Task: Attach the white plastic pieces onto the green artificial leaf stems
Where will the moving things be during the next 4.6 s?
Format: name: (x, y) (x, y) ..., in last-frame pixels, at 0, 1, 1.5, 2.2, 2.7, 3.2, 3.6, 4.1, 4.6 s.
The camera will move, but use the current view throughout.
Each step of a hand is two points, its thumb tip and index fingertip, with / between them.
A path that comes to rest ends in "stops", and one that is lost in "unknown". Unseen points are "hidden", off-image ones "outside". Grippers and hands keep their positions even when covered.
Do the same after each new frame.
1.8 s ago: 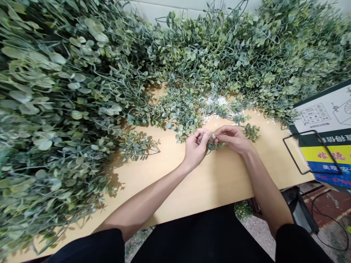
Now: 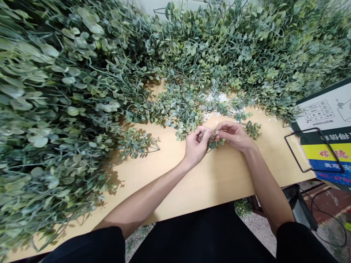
right hand: (218, 133)/(216, 132) (217, 134)/(214, 130) (215, 138)/(215, 133) (216, 138)/(215, 132) (216, 139)/(215, 133) stops

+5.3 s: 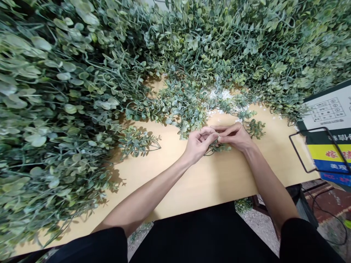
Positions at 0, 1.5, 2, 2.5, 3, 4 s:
green artificial leaf sprig: (217, 147) (220, 144) (217, 140) stops
small white plastic piece: hidden hidden (220, 114) (217, 127) stops
left hand: (219, 134)/(216, 137) (220, 135)/(218, 134) (217, 132)/(215, 131) (213, 129)/(212, 131) stops
right hand: (219, 141)/(218, 135) (219, 117)/(213, 111) (221, 115)/(220, 114) (221, 129)/(224, 125) (220, 129)/(224, 126) (222, 129)/(225, 129)

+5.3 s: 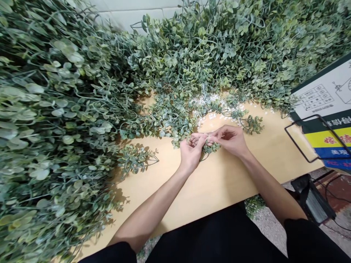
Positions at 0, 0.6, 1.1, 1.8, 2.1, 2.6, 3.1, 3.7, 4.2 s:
green artificial leaf sprig: (208, 148) (208, 148) (209, 147) (208, 148) (208, 148) (208, 149) (209, 148) (210, 145) (210, 141)
left hand: (208, 136)/(208, 137) (208, 137)/(208, 138) (206, 135)/(207, 137) (208, 137)/(208, 141) (209, 136)/(208, 140) (209, 136)/(209, 141) (209, 138)/(209, 142) (204, 133)/(208, 133) (217, 145)/(206, 125)
right hand: (211, 143)/(218, 140) (211, 145)/(220, 142) (212, 141)/(216, 133) (211, 142)/(214, 138) (211, 143)/(215, 139) (211, 144)/(214, 140) (212, 144)/(215, 138) (228, 121)/(222, 120) (228, 120)/(228, 118)

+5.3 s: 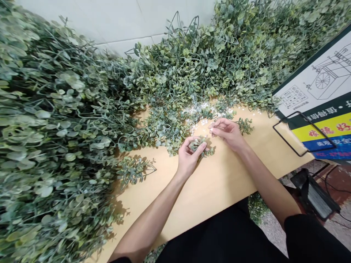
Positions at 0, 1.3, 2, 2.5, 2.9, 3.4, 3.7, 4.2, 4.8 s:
green artificial leaf sprig: (201, 146) (197, 149) (197, 150) (197, 150) (196, 151) (198, 149) (199, 145) (197, 145) (193, 144)
small white plastic piece: (211, 130) (206, 138) (203, 140) (204, 141) (203, 142) hidden hidden hidden hidden
small white plastic piece: hidden hidden hidden hidden hidden hidden hidden (214, 125) (205, 134)
left hand: (205, 145)/(201, 140) (201, 142)/(201, 148) (201, 143)/(201, 149) (202, 143)/(202, 150) (202, 143)/(202, 150) (198, 140)/(199, 146) (207, 147)/(199, 140) (206, 144)/(199, 139) (201, 142)/(197, 137)
right hand: (213, 131)/(215, 126) (207, 141)/(210, 136) (206, 143)/(211, 138) (207, 144)/(211, 140) (205, 145)/(211, 141) (208, 134)/(211, 131) (214, 128)/(207, 123) (215, 125)/(213, 126) (207, 135)/(207, 133)

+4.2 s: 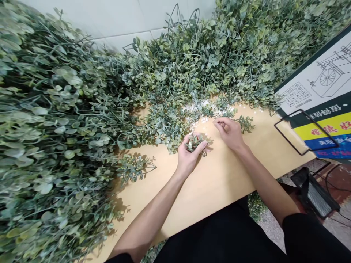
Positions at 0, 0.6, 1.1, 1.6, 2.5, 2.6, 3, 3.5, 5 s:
green artificial leaf sprig: (197, 143) (193, 142) (191, 144) (191, 145) (193, 146) (193, 146) (192, 146) (194, 146) (212, 142)
small white plastic piece: (214, 123) (205, 132) (204, 138) (204, 139) (202, 139) (202, 139) (202, 140) (205, 139) hidden
left hand: (206, 142)/(200, 137) (201, 140)/(197, 135) (199, 139)/(198, 138) (199, 139)/(198, 138) (201, 139)/(203, 142) (200, 140)/(202, 142) (200, 140)/(202, 142) (203, 141)/(204, 139) (205, 142)/(203, 134)
right hand: (216, 123)/(214, 124) (207, 133)/(208, 131) (206, 140)/(208, 131) (206, 142)/(208, 131) (205, 141)/(208, 128) (204, 142)/(209, 130) (204, 144)/(210, 132) (207, 143)/(213, 133) (227, 147)/(217, 148)

